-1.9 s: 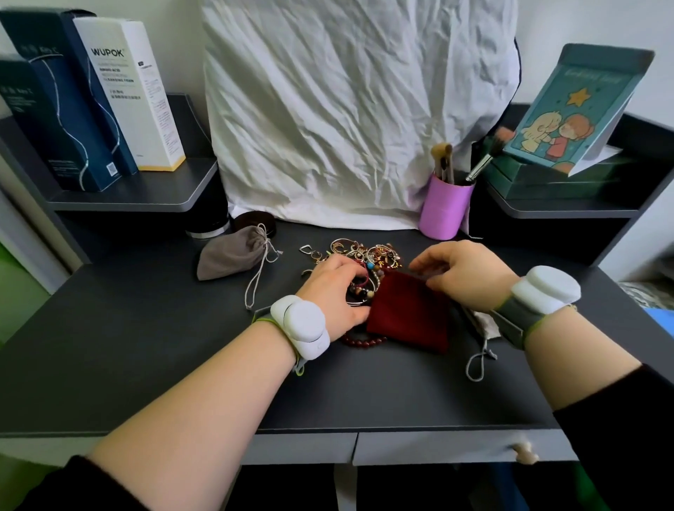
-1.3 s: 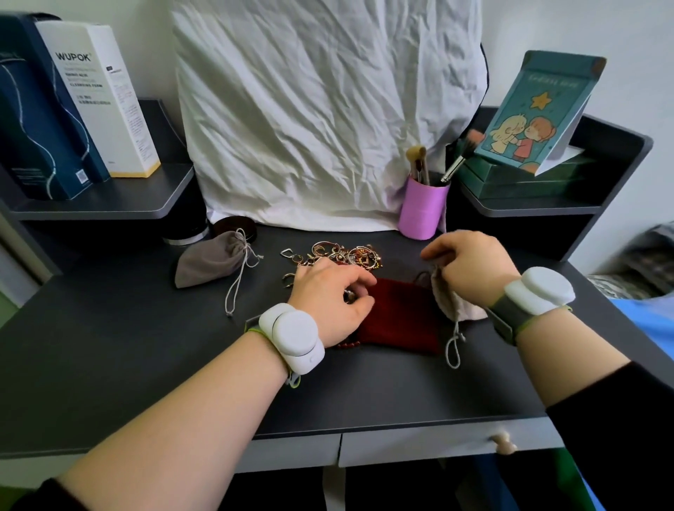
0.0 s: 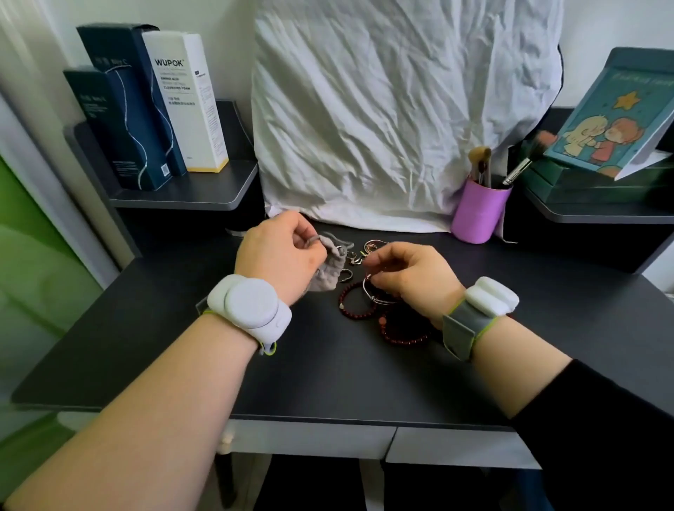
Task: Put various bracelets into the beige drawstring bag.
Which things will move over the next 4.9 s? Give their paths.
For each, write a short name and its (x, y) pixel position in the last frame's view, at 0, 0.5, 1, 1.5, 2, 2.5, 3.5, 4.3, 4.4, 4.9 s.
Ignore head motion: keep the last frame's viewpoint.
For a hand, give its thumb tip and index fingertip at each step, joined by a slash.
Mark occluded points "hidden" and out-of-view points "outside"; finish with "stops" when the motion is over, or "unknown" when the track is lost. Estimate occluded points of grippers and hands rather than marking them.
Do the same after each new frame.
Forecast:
beige drawstring bag: (327, 266) (337, 289) (330, 279) (322, 277) (307, 272) (320, 280) (328, 289) (332, 273) (329, 275) (354, 287)
dark red bead bracelet with orange bead: (404, 328) (404, 328) (405, 321) (375, 319) (340, 307) (350, 309) (333, 232) hidden hidden hidden
dark red bead bracelet: (357, 301) (357, 301) (357, 301) (357, 301) (354, 297) (366, 301) (341, 242) hidden hidden hidden
left hand: (316, 241)/(314, 242) (324, 266)/(324, 267) (322, 261)/(320, 260) (313, 256)/(313, 259) (296, 247)/(299, 250) (313, 258)/(307, 261) (323, 263)/(337, 242) (320, 257)/(334, 228) (317, 254)/(331, 225) (348, 273)/(358, 261)
right hand: (372, 281)/(365, 264) (434, 282)/(428, 270) (413, 308)/(404, 302) (368, 294)/(353, 289) (349, 288)/(346, 268) (360, 289)/(365, 279) (355, 231)/(361, 222) (343, 255)/(353, 247) (340, 264)/(347, 256) (406, 272)/(398, 264)

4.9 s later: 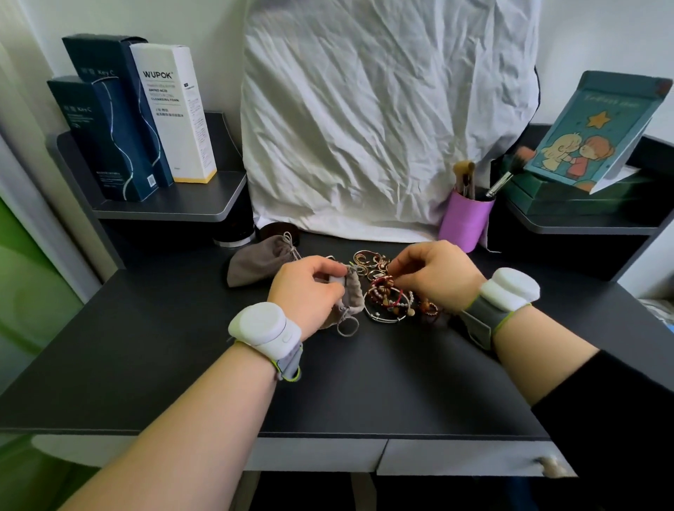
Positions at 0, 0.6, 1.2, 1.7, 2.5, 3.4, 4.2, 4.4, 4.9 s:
beige drawstring bag: (345, 298) (355, 312) (290, 296) (290, 296) (290, 296) (334, 301) (318, 301) (317, 302) (307, 303)
multicolored bead bracelet: (403, 297) (403, 297) (419, 296) (419, 286) (428, 240) (364, 274) (332, 288) (326, 292) (314, 261)
left hand: (339, 284)/(349, 273) (352, 294)/(355, 286) (379, 297)/(389, 286) (384, 303)/(384, 303) (373, 284)/(379, 279) (325, 285)/(328, 289) (320, 277)/(321, 280) (318, 272)/(320, 277) (310, 255)/(310, 258)
right hand: (396, 283)/(388, 275) (426, 296)/(414, 285) (435, 303)/(417, 293) (424, 297)/(425, 288) (428, 230)/(428, 227) (380, 269)/(379, 263) (334, 285)/(338, 279) (324, 292)/(328, 284) (318, 275)/(327, 259)

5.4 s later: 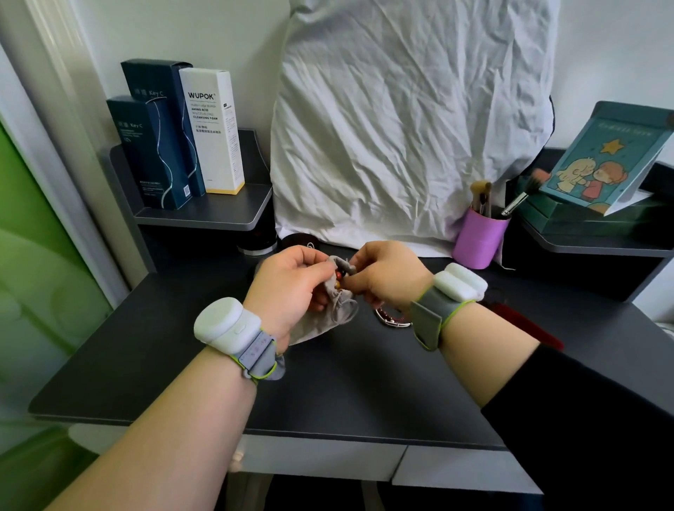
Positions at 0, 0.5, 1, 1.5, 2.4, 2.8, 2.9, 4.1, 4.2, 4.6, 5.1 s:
beige drawstring bag: (329, 310) (319, 292) (359, 334) (365, 344) (365, 344) (365, 344) (365, 344) (365, 344) (365, 344) (365, 344) (371, 341)
large silver bangle: (395, 314) (395, 314) (395, 314) (399, 310) (385, 276) (376, 274) (377, 273) (394, 288) (398, 290) (406, 301) (424, 297)
thin bangle with small bells: hidden hidden hidden hidden hidden hidden hidden (402, 282) (406, 284) (412, 298) (433, 295)
red cord bracelet with tag: (398, 303) (398, 303) (394, 301) (423, 277) (443, 309) stops
left hand: (330, 265)/(333, 267) (313, 255)/(316, 254) (373, 308)/(370, 314) (396, 308)/(398, 305) (385, 274)/(388, 278) (372, 269)/(378, 269) (370, 269)/(376, 269) (377, 271)/(385, 271) (386, 272)/(391, 273) (399, 286)/(398, 283) (392, 334)/(381, 328)
right hand: (341, 286)/(350, 274) (367, 272)/(369, 263) (408, 305)/(389, 293) (421, 286)/(420, 281) (431, 280)/(426, 281) (422, 285)/(419, 286) (423, 284)/(420, 287) (413, 275)/(413, 280) (418, 277)/(418, 283) (425, 298)/(422, 285) (444, 298)/(443, 285)

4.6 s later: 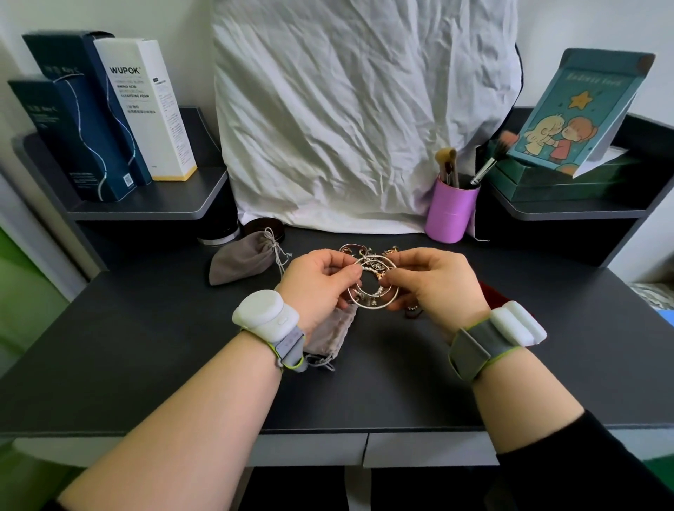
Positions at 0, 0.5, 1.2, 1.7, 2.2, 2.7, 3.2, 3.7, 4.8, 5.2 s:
beige drawstring bag: (330, 332) (336, 327) (323, 311) (334, 312) (320, 313) (291, 304) (248, 297) (289, 315) (238, 307) (238, 307)
large silver bangle: (372, 282) (391, 278) (360, 292) (354, 295) (339, 297) (304, 274) hidden hidden hidden hidden
thin bangle with small bells: (373, 280) (394, 276) (362, 290) (355, 293) hidden hidden hidden hidden hidden hidden
white pearl bracelet: (368, 282) (368, 282) (368, 282) (368, 282) (368, 282) (368, 282) (368, 282) (354, 278) (361, 267) (362, 261)
red cord bracelet with tag: (402, 290) (402, 290) (402, 290) (402, 290) (402, 290) (402, 290) (402, 290) hidden (405, 290) (409, 274)
left hand: (359, 268)/(358, 265) (354, 319)/(341, 314) (326, 273)/(329, 280) (336, 285)/(337, 289) (331, 276)/(333, 277) (288, 257)/(293, 262) (242, 255)/(245, 258) (293, 277)/(295, 282) (358, 247)/(367, 252) (356, 243)/(364, 246)
right hand: (386, 279)/(382, 266) (406, 278)/(404, 264) (378, 287)/(373, 277) (359, 293)/(360, 282) (332, 293)/(338, 291) (293, 283)/(314, 284) (295, 306)/(294, 287) (347, 287)/(350, 278) (409, 281)/(409, 276) (403, 257)/(404, 257)

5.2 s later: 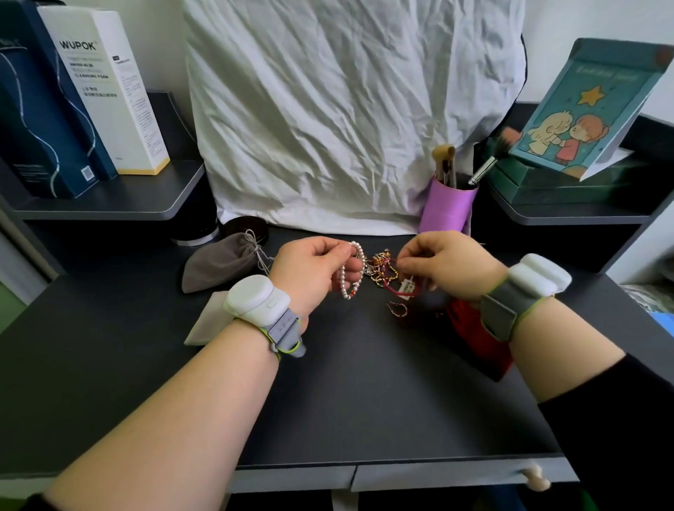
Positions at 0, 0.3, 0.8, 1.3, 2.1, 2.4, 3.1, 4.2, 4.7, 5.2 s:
beige drawstring bag: (212, 320) (212, 320) (212, 320) (212, 320) (212, 320) (212, 320) (212, 320) (271, 314) (241, 313) (234, 316)
white pearl bracelet: (353, 270) (361, 264) (331, 232) (315, 231) (335, 242) (346, 244) (350, 248) (284, 278) (258, 303) hidden
red cord bracelet with tag: (403, 282) (379, 263) (347, 227) (327, 224) (344, 236) (350, 251) (354, 250) (307, 283) (281, 284) (254, 285)
small silver bangle: hidden hidden hidden (348, 254) (352, 242) (355, 242) (346, 248) (290, 267) (271, 291) hidden
left hand: (346, 247)/(355, 251) (356, 235)/(366, 246) (336, 216)/(338, 217) (319, 218)/(318, 218) (341, 228)/(345, 228) (351, 235)/(353, 232) (338, 239)/(338, 234) (265, 281)/(267, 288) (246, 269)/(249, 273) (242, 264)/(244, 270)
right hand: (397, 263)/(398, 263) (379, 243)/(381, 246) (381, 246)/(381, 249) (356, 261)/(348, 255) (361, 227)/(362, 232) (363, 224)/(361, 227) (355, 239)/(347, 250) (306, 256)/(298, 266) (274, 278)/(263, 289) (263, 282)/(259, 267)

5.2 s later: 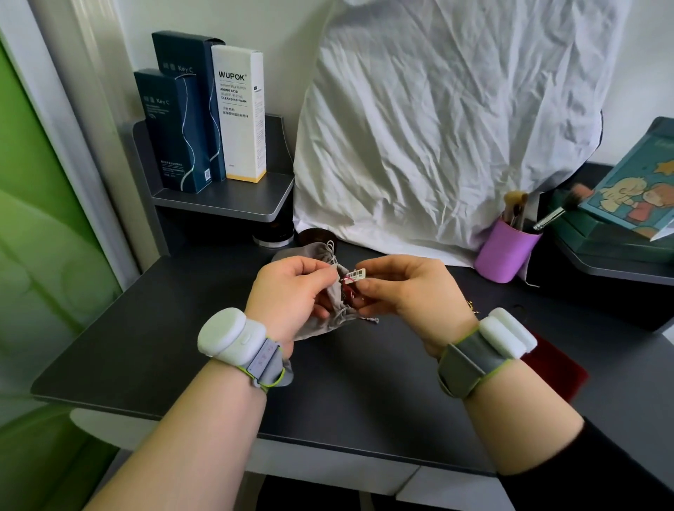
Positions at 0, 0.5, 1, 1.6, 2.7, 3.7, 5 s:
beige drawstring bag: (327, 313) (325, 316) (352, 317) (369, 323) (319, 327) (385, 342) (380, 319)
dark cord bracelet with gold beads: (455, 299) (455, 299) hidden hidden (474, 280) (453, 281) hidden
left hand: (335, 270)/(337, 275) (335, 271)/(338, 276) (354, 282)/(357, 284) (373, 292)/(375, 297) (463, 292)/(472, 293) (417, 312)/(389, 295) (382, 269)/(390, 273)
right hand: (357, 288)/(353, 274) (342, 295)/(341, 295) (405, 285)/(402, 284) (436, 293)/(432, 290) (473, 250)/(474, 253) (462, 273)/(460, 265) (383, 291)/(388, 281)

